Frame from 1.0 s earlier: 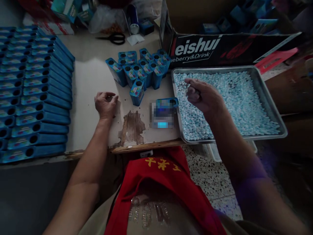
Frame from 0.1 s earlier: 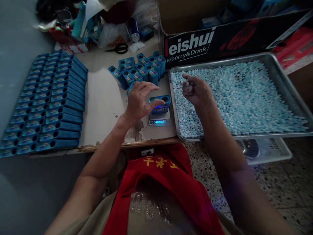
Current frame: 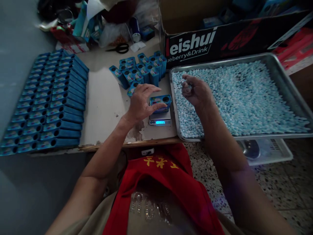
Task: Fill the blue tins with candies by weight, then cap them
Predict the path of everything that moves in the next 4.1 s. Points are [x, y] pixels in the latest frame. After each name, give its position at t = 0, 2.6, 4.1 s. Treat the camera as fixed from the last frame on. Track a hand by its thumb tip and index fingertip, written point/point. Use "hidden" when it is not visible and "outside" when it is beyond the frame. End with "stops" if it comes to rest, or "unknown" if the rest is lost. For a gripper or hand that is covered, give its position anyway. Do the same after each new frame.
blue candy tin: [118, 75] [111, 85] [160, 108]
left hand: [167, 106]/[160, 91] [116, 90]/[108, 78] [110, 101]/[106, 97]
right hand: [180, 76]/[184, 76] [175, 83]/[175, 88] [181, 80]/[186, 83]

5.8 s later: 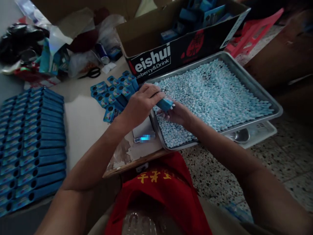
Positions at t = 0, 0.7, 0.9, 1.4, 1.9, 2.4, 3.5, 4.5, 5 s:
blue candy tin: [164, 103] [161, 101] [153, 101] [139, 122] [142, 125] stops
left hand: [155, 100]/[163, 98] [154, 99]/[159, 96] [150, 105]/[146, 98] [143, 126]/[132, 119] [99, 131]/[91, 128] [108, 132]/[105, 126] [109, 131]/[110, 128] [110, 130]/[112, 129] [110, 130]/[112, 131]

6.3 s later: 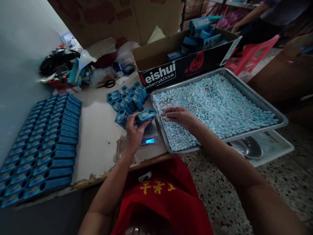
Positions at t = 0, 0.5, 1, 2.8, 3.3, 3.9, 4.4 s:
blue candy tin: [146, 117] [143, 125] [145, 127] [57, 102] [57, 102] hidden hidden
blue candy tin: [122, 118] [122, 118] [122, 118] [122, 118] [122, 118] [129, 126] [145, 127]
left hand: [149, 121]/[142, 115] [148, 130]/[142, 122] [153, 133]/[142, 118] [117, 145]/[112, 140] [111, 141]/[112, 136] [110, 137]/[110, 133] [109, 137]/[109, 133]
right hand: [164, 114]/[163, 111] [153, 114]/[148, 115] [164, 112]/[162, 109] unknown

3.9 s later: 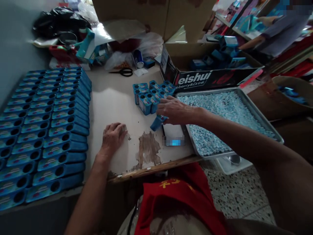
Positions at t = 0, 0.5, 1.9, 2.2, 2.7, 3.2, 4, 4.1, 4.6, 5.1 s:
blue candy tin: [159, 121] [175, 126] [177, 124] [177, 124] [198, 113] [201, 114] [199, 118] [201, 121] [193, 116] [177, 124]
handful of pale blue candies: hidden hidden [219, 114] [219, 113] [228, 103] [227, 107] [206, 110] hidden hidden hidden
left hand: [125, 130]/[125, 126] [125, 129]/[124, 125] [127, 128]/[123, 126] [148, 127]/[141, 119] [204, 118]/[202, 108] [208, 119]/[206, 109] [208, 120]/[200, 112] [210, 123]/[202, 115] [199, 121]/[189, 110] [182, 126]/[172, 120]
right hand: [161, 121]/[160, 117] [174, 128]/[173, 122] [215, 108]/[214, 113] [219, 104]/[211, 114] [236, 88]/[211, 90] [230, 90]/[211, 91] [207, 106]/[212, 100] [207, 106]/[212, 101] [206, 107]/[212, 99] [207, 102]/[212, 102]

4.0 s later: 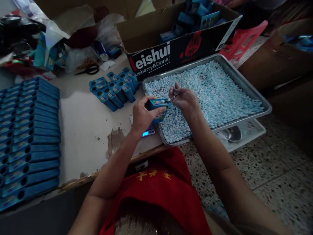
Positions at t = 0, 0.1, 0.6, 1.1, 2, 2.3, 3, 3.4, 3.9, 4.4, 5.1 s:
blue candy tin: [159, 108] [162, 110] [150, 108] [137, 119] stops
left hand: [167, 109]/[159, 101] [169, 111]/[161, 104] [155, 112]/[146, 102] [141, 121]/[134, 115] [124, 121]/[120, 121] [129, 116]/[126, 116] [123, 114]/[122, 114] [116, 115]/[114, 115] [117, 116]/[116, 115] [117, 117]/[117, 116] [119, 116]/[118, 115]

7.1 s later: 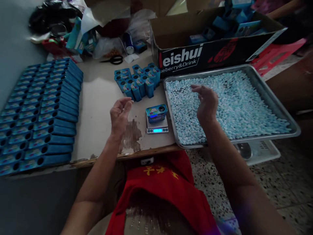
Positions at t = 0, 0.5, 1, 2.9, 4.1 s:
blue candy tin: [156, 113] [156, 113] [156, 113] [71, 160] [67, 162]
left hand: [133, 103]/[132, 100] [131, 102]/[129, 105] [133, 104]/[132, 105] [67, 163]/[70, 156] [138, 100]/[123, 81]
right hand: [201, 90]/[193, 91] [202, 87]/[199, 89] [186, 96]/[187, 96] [180, 108]/[181, 104] [179, 105]/[181, 102]

